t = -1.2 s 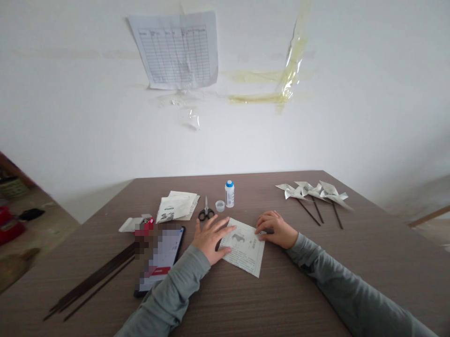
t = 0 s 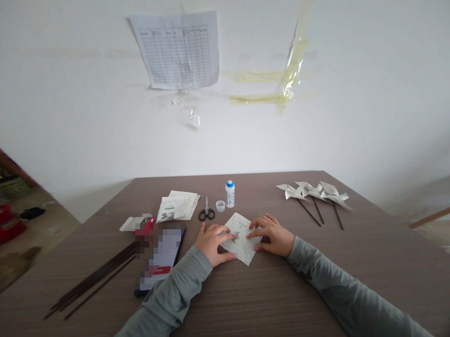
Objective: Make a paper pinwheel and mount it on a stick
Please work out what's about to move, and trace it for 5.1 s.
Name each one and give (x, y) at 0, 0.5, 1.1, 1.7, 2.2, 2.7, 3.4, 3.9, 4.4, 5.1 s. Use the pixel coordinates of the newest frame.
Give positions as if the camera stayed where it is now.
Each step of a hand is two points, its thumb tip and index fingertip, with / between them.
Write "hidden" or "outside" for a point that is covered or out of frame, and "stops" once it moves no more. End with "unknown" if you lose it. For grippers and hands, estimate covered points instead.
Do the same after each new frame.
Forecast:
square sheet of printed paper: (240, 239) (241, 238) (240, 232) (239, 229) (239, 229) (239, 228) (238, 229) stops
left hand: (232, 257)/(236, 238) (230, 252)/(235, 240) (229, 241)/(233, 240) (222, 232)/(227, 234) (226, 236)/(232, 233) (222, 233)/(231, 230) stops
right hand: (252, 248)/(245, 240) (251, 256)/(245, 240) (251, 239)/(250, 241) (254, 228)/(252, 234) (256, 228)/(249, 231) (256, 228)/(248, 226) (252, 231)/(246, 230) (251, 231)/(243, 228) stops

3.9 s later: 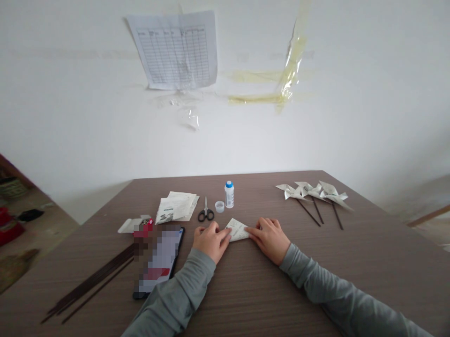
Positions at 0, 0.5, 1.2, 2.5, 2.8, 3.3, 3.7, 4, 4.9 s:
left hand: (224, 235)/(229, 230) (223, 235)/(229, 231) (223, 234)/(228, 231) (225, 234)/(238, 228) (226, 234)/(238, 228) (226, 234)/(238, 228) (231, 238)/(237, 228) (229, 240)/(236, 228) (231, 242)/(236, 228)
right hand: (251, 232)/(242, 229) (250, 232)/(242, 229) (249, 233)/(242, 229) (250, 233)/(242, 228) (250, 233)/(242, 228) (249, 234)/(242, 228) (244, 231)/(243, 229) (243, 235)/(242, 227) (239, 238)/(243, 226)

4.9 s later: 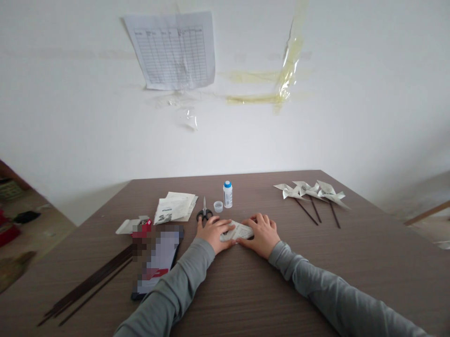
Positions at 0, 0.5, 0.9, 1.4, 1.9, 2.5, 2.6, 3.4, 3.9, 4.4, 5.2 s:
left hand: (229, 242)/(234, 228) (230, 243)/(234, 227) (231, 244)/(235, 227) (231, 243)/(234, 227) (231, 244)/(234, 228) (231, 244)/(235, 229) (230, 243)/(235, 229) (229, 245)/(231, 222) (224, 246)/(228, 222) (218, 247)/(220, 224) (213, 248)/(219, 226)
right hand: (237, 238)/(241, 226) (244, 238)/(244, 223) (249, 237)/(248, 221) (260, 238)/(255, 218) (262, 238)/(255, 219) (245, 236)/(244, 221) (241, 239)/(241, 222) (239, 241)/(235, 226) stops

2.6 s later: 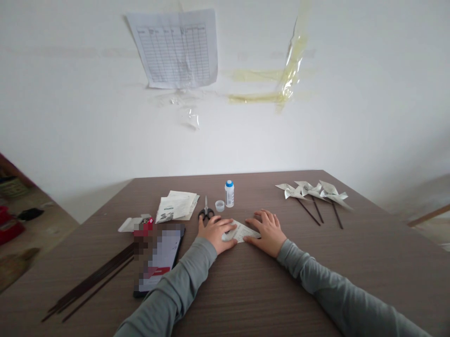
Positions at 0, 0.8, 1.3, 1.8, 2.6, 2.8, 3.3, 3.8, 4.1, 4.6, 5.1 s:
left hand: (233, 243)/(237, 228) (232, 244)/(233, 221) (226, 245)/(230, 222) (220, 246)/(222, 223) (215, 247)/(221, 225) (211, 248)/(219, 225) (204, 243)/(212, 218) (229, 243)/(233, 229) (235, 242)/(233, 232) (231, 244)/(232, 230) (220, 248)/(226, 231)
right hand: (243, 238)/(243, 222) (242, 241)/(237, 225) (241, 241)/(237, 225) (242, 241)/(237, 224) (241, 241)/(237, 225) (241, 241)/(237, 225) (240, 241)/(236, 225) (242, 241)/(238, 224) (240, 242)/(238, 224) (246, 241)/(242, 223) (260, 237)/(250, 221)

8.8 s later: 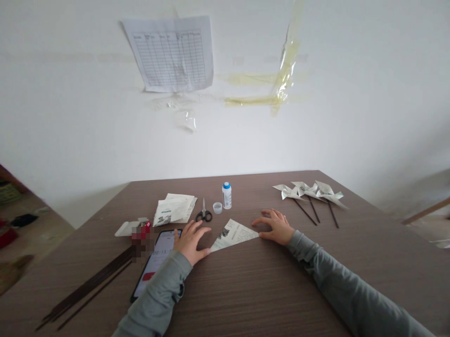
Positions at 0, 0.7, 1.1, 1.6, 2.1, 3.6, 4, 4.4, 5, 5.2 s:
square sheet of printed paper: (233, 235) (234, 229) (235, 225) (235, 224) (236, 226) (237, 240) (237, 240) (238, 241) (237, 236) (238, 234)
left hand: (203, 251)/(210, 231) (217, 235)/(222, 226) (217, 232)/(222, 224) (216, 233)/(220, 225) (219, 236)/(222, 232) (221, 248)/(222, 236) (220, 249)/(221, 235) (219, 249)/(221, 233) (218, 241)/(221, 228) (215, 236)/(220, 225)
right hand: (259, 237)/(252, 225) (248, 232)/(243, 223) (248, 229)/(243, 220) (250, 229)/(245, 223) (253, 229)/(251, 229) (252, 236)/(249, 233) (259, 232)/(250, 229) (258, 233)/(250, 227) (254, 228)/(248, 225) (254, 225)/(248, 223)

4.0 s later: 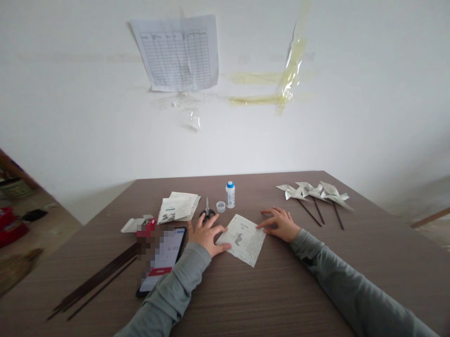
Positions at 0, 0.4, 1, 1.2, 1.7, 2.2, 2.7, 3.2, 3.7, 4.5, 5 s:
small black-handled scissors: (207, 210) (207, 210) (207, 210) (207, 210) (207, 210) (206, 211) (207, 215) (213, 219) (228, 229) (236, 227) (242, 223)
left hand: (225, 247)/(226, 233) (224, 247)/(226, 231) (223, 238)/(226, 226) (220, 234)/(225, 223) (199, 225)/(205, 220) (199, 226)/(205, 224) (204, 225)/(210, 228) (212, 227)/(216, 232) (226, 241)/(232, 244) (226, 245)/(227, 230) (228, 245)/(228, 233)
right hand: (263, 231)/(255, 228) (263, 232)/(255, 226) (259, 227)/(253, 224) (259, 224)/(253, 221) (265, 221)/(260, 216) (266, 221)/(259, 217) (265, 220)/(259, 216) (253, 236)/(247, 225) (253, 236)/(246, 226) (250, 235)/(244, 232) (247, 228)/(251, 229)

